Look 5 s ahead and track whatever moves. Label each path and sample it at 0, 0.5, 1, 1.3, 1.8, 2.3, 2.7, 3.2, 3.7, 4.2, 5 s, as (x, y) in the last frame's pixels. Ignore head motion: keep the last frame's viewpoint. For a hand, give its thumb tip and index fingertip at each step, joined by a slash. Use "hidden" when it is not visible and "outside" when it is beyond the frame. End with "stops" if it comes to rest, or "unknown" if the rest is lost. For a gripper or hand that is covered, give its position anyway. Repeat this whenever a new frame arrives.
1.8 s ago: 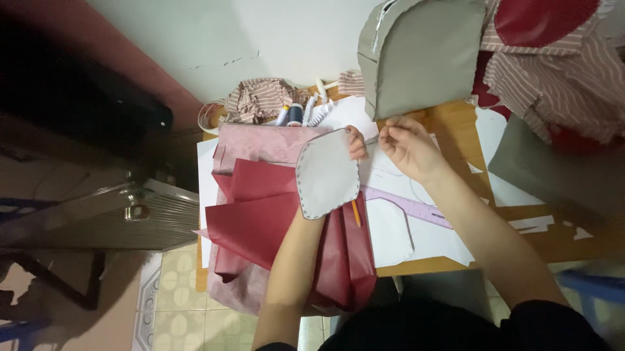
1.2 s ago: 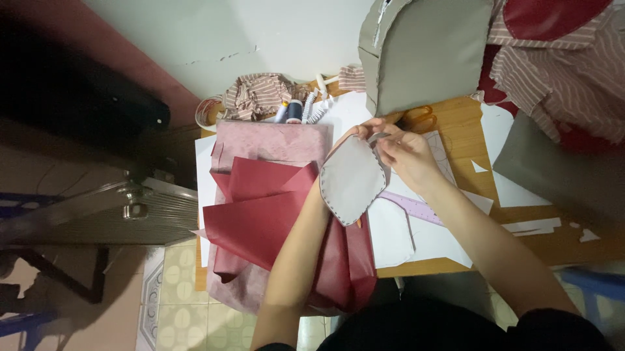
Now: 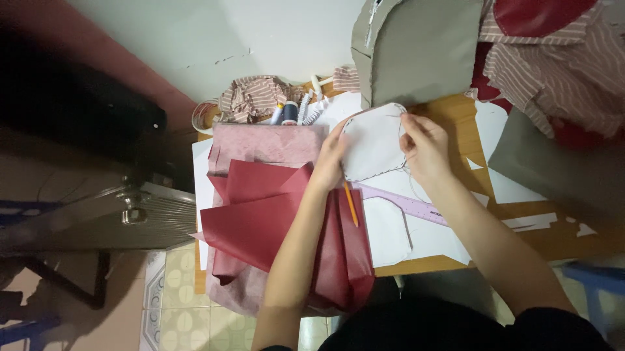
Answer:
red and white stitched leather panel: (374, 142) (379, 145) (384, 152) (384, 155) (384, 153) (384, 153) (386, 152) (387, 153) (384, 155) stops
left hand: (345, 131)/(357, 113) (366, 138)/(365, 136) (371, 140)/(371, 137) (375, 139)/(375, 138) (373, 135)/(372, 136) (370, 142)/(371, 138) (370, 146)/(372, 139) (373, 145)/(374, 137) (377, 139)/(374, 133) (372, 137)/(374, 132) (374, 143)/(377, 140)
right hand: (403, 116)/(404, 118) (414, 110)/(413, 113) (412, 112)/(416, 125) (411, 114)/(413, 127) (410, 115)/(412, 128) (409, 115)/(411, 130) (411, 115)/(413, 128) (408, 115)/(412, 126) stops

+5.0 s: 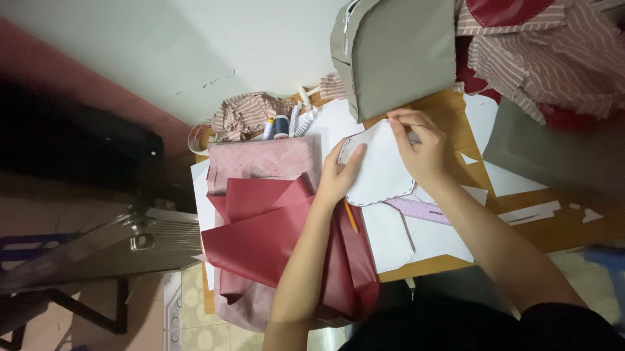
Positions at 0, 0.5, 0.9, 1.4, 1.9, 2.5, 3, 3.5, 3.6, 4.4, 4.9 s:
red and white stitched leather panel: (377, 163) (380, 167) (379, 167) (370, 158) (357, 144) (361, 138) stops
sewing needle with dark thread: (389, 118) (389, 119) (388, 120) (389, 121) (385, 129) (381, 125) (382, 128) (382, 132) (379, 133) (384, 130) (386, 130)
left hand: (363, 149)/(365, 145) (365, 152)/(367, 144) (366, 154)/(369, 146) (357, 144)/(359, 138) (344, 141)/(346, 126) (350, 148)/(362, 134) (349, 148)/(361, 134) (350, 149)/(361, 134) (351, 149)/(361, 135) (349, 149)/(360, 135) (352, 151)/(366, 137)
right hand: (391, 118)/(393, 126) (390, 120)/(394, 127) (388, 122)/(393, 128) (387, 124)/(392, 124) (389, 129)/(390, 134) (385, 128)/(386, 121) (386, 131)/(388, 127) (386, 134)/(384, 131) (382, 134)/(383, 131) (390, 131)/(386, 132) (391, 131)/(388, 134)

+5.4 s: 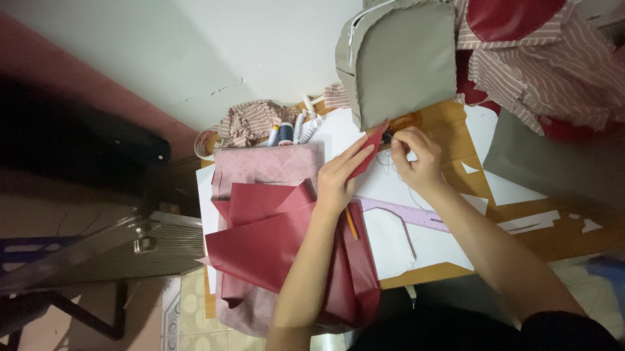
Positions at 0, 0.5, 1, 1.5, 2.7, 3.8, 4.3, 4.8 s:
red and white stitched leather panel: (368, 149) (371, 152) (377, 153) (378, 153) (371, 169) (379, 172) stops
left hand: (361, 158)/(376, 147) (364, 159)/(380, 149) (367, 161)/(384, 152) (369, 160)/(388, 151) (360, 156)/(357, 147) (364, 158)/(365, 152) stops

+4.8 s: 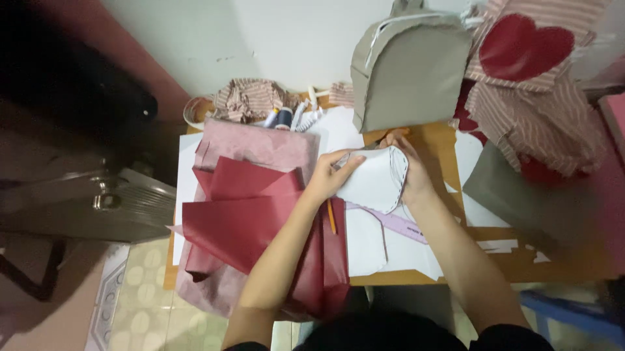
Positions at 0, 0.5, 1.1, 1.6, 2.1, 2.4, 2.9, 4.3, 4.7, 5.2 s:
red and white stitched leather panel: (372, 178) (370, 177) (368, 173) (367, 160) (354, 134) (363, 135) (397, 90) (390, 76) (386, 72) (375, 64)
sewing needle with dark thread: (394, 152) (394, 151) (395, 150) (401, 144) (452, 98) (504, 105) (502, 145) (468, 144) (461, 141) (462, 138)
left hand: (361, 160)/(363, 153) (360, 161)/(362, 153) (357, 158)/(358, 151) (351, 153)/(356, 147) (336, 141)/(353, 138) (334, 144)/(346, 138) (369, 164)/(373, 150) (388, 159)/(380, 156) (391, 156)/(380, 162) (390, 171)/(378, 174)
right hand: (393, 141)/(389, 143) (407, 133)/(400, 133) (407, 131)/(402, 131) (416, 126)/(413, 125) (484, 83)/(476, 77) (513, 103)/(509, 98) (537, 151)/(521, 137) (482, 148)/(481, 140) (478, 147)/(477, 142) (482, 143)/(473, 135)

